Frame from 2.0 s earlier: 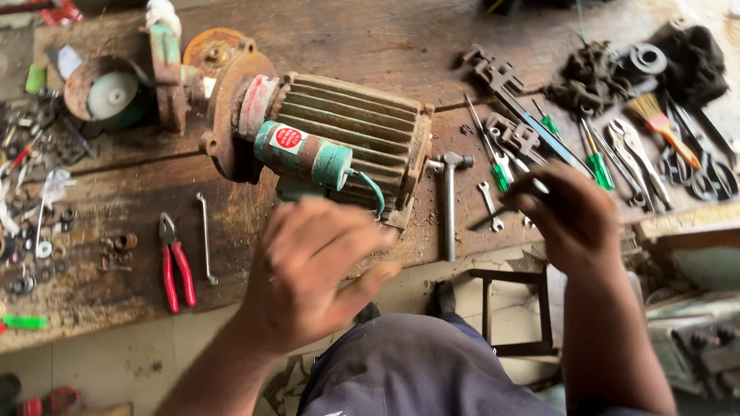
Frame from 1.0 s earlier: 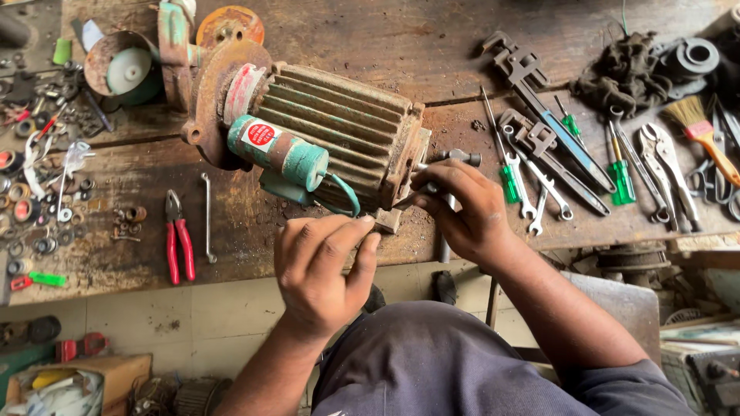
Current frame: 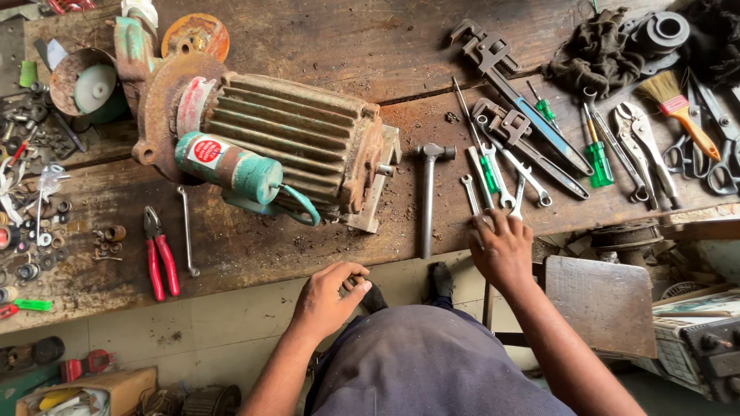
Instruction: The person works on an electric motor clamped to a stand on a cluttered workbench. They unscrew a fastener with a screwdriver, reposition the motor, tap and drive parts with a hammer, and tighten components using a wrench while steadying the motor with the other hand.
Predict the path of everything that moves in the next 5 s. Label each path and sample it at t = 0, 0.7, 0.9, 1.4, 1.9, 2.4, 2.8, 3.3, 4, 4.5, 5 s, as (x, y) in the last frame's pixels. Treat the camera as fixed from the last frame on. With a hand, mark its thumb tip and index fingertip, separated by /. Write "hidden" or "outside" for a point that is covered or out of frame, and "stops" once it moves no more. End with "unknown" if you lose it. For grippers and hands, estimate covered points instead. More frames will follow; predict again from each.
metal ball-peen hammer: (429, 191) (438, 200) (429, 222) (399, 245) (401, 251) (417, 255) (420, 253) (391, 247) (437, 254) (398, 248) (450, 208)
left hand: (365, 286)/(363, 274) (355, 271)/(343, 235) (351, 216)/(358, 175) (317, 211)/(342, 157) (318, 184)/(351, 145) (325, 170)/(360, 145) (331, 180)/(359, 146) (331, 180)/(362, 149) (333, 184)/(362, 152) (335, 183)/(360, 151) (344, 188)/(368, 151)
right hand: (471, 234)/(476, 211) (435, 214)/(447, 206) (427, 257)/(439, 234) (395, 252)/(380, 246) (398, 247)/(383, 243) (409, 244)/(394, 244) (425, 248)/(404, 246) (396, 243)/(380, 247) (438, 252)/(418, 250) (401, 242)/(388, 254) (440, 207)/(457, 193)

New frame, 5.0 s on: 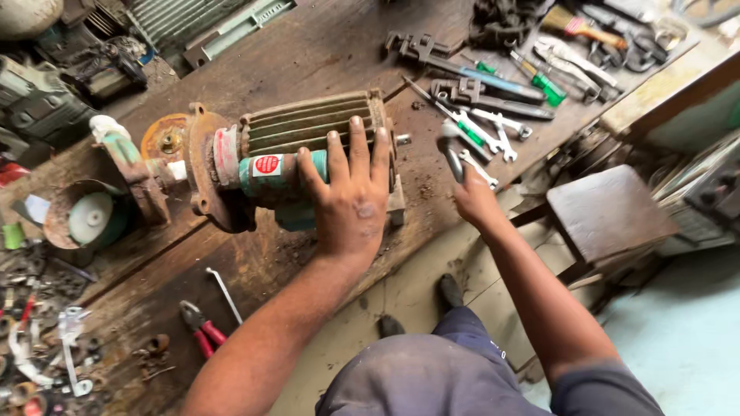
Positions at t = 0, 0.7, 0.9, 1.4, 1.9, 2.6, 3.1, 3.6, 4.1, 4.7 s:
metal ball-peen hammer: (456, 165) (439, 142) stops
small silver open-end wrench: (480, 170) (474, 180) (487, 175) (415, 180) (413, 194) (415, 194) (412, 201) (383, 199) (386, 202) (377, 216)
left hand: (371, 171)/(378, 131) (413, 195)/(394, 158) (444, 241)/(424, 232) (398, 214)/(412, 203) (408, 198)/(421, 190) (425, 240)/(429, 234) (406, 222)/(391, 208) (382, 188)/(376, 191) (399, 193)/(382, 192) (373, 241)/(369, 246)
right hand: (446, 171)/(453, 154) (482, 203)/(483, 192) (498, 180)/(498, 171) (453, 195)/(435, 188) (450, 227)/(424, 215) (429, 212)/(421, 201) (418, 221)/(418, 194) (398, 201)/(387, 194) (390, 204)/(379, 193) (389, 202)/(381, 195)

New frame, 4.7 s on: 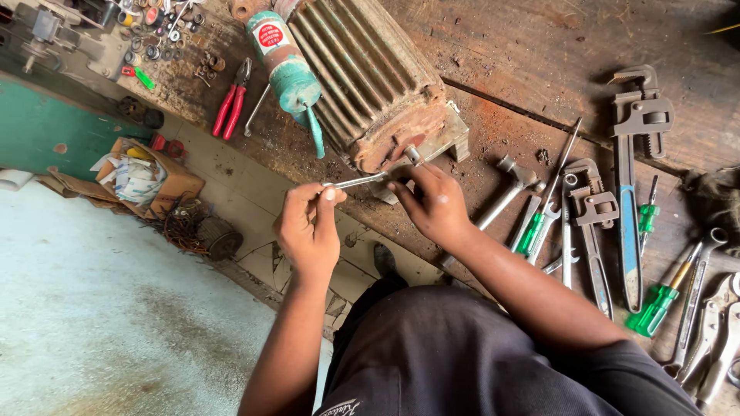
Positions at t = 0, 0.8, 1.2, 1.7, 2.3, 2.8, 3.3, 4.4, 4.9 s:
small silver open-end wrench: (356, 181) (352, 194) (347, 195) (355, 197) (362, 198) (366, 195) stops
left hand: (328, 190)/(323, 188) (362, 184)/(355, 172) (355, 188)/(353, 180) (363, 193)/(367, 183) (366, 199)/(358, 203) (371, 194)/(362, 202) (367, 190)/(365, 194) (367, 190)/(362, 201) (366, 193)/(359, 202)
right hand: (393, 188)/(396, 176) (386, 181)/(396, 171) (393, 182)/(398, 170) (384, 190)/(391, 180) (382, 193)/(389, 183) (383, 191)/(391, 181) (386, 189)/(391, 183) (388, 194)/(395, 190) (389, 196)/(402, 192)

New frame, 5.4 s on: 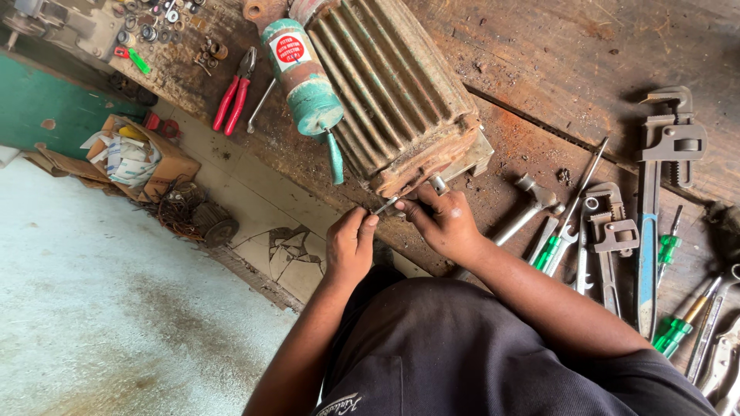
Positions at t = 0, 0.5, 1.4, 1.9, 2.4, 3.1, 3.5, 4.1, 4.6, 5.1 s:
small silver open-end wrench: (382, 208) (382, 207) (388, 221) (378, 237) (375, 211) (380, 206) (384, 204) stops
left hand: (380, 203)/(371, 216) (378, 208)/(366, 223) (373, 223)/(380, 245) (383, 225)/(395, 215) (373, 224)/(362, 230) (384, 207)/(390, 201) (390, 199)/(379, 199) (395, 193)/(373, 186) (403, 193)/(386, 195) (396, 200)/(389, 196)
right hand: (400, 207)/(411, 204) (405, 208)/(406, 200) (408, 226)/(407, 203) (390, 263)/(402, 249) (393, 274)/(398, 249) (406, 228)/(411, 216) (417, 223)/(423, 211) (411, 228)/(419, 216) (434, 221)/(440, 210) (434, 231)/(438, 220)

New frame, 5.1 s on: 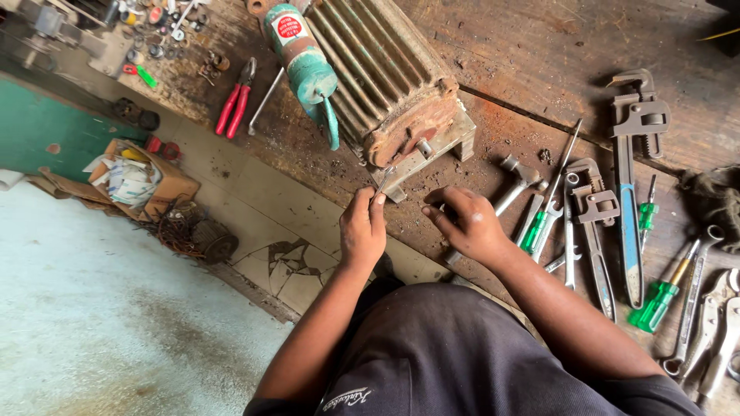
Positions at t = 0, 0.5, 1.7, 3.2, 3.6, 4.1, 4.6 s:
small silver open-end wrench: (380, 185) (364, 208) (376, 185) (365, 182) stops
left hand: (388, 178)/(381, 176) (356, 213)/(349, 209) (382, 178)/(378, 186) (356, 193)/(345, 193) (355, 187)/(344, 192) (356, 183)/(345, 192) (361, 180)/(352, 182)
right hand: (426, 211)/(429, 200) (410, 217)/(418, 203) (405, 213)/(414, 195) (399, 190)/(407, 178) (389, 192)/(398, 178) (400, 201)/(408, 189) (411, 209)/(415, 198)

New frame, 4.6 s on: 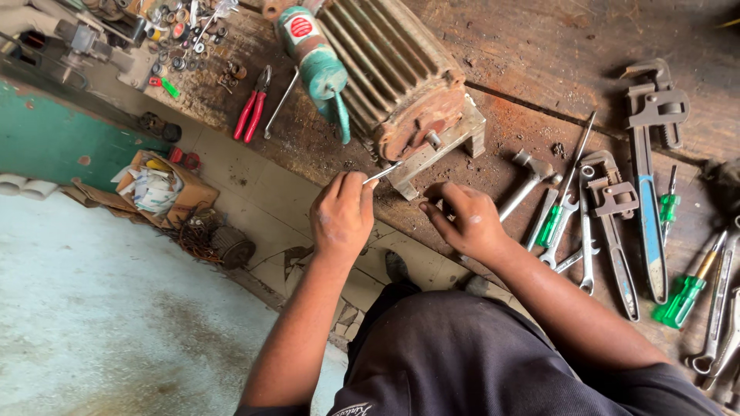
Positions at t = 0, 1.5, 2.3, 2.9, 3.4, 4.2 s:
rusty electric motor with teal capacitor: (375, 69) (375, 69) (375, 69) (375, 69) (375, 69) (392, 92)
small silver open-end wrench: (379, 174) (394, 185) (391, 183) (420, 194) (446, 210) hidden
left hand: (375, 178)/(365, 179) (390, 195)/(377, 206) (387, 195)/(382, 191) (391, 224)/(410, 198) (318, 160)/(336, 142) outside
right hand: (424, 206)/(428, 195) (436, 184)/(440, 173) (420, 215)/(426, 201) (424, 199)/(432, 206) (434, 225)/(447, 238) (456, 193)/(480, 168)

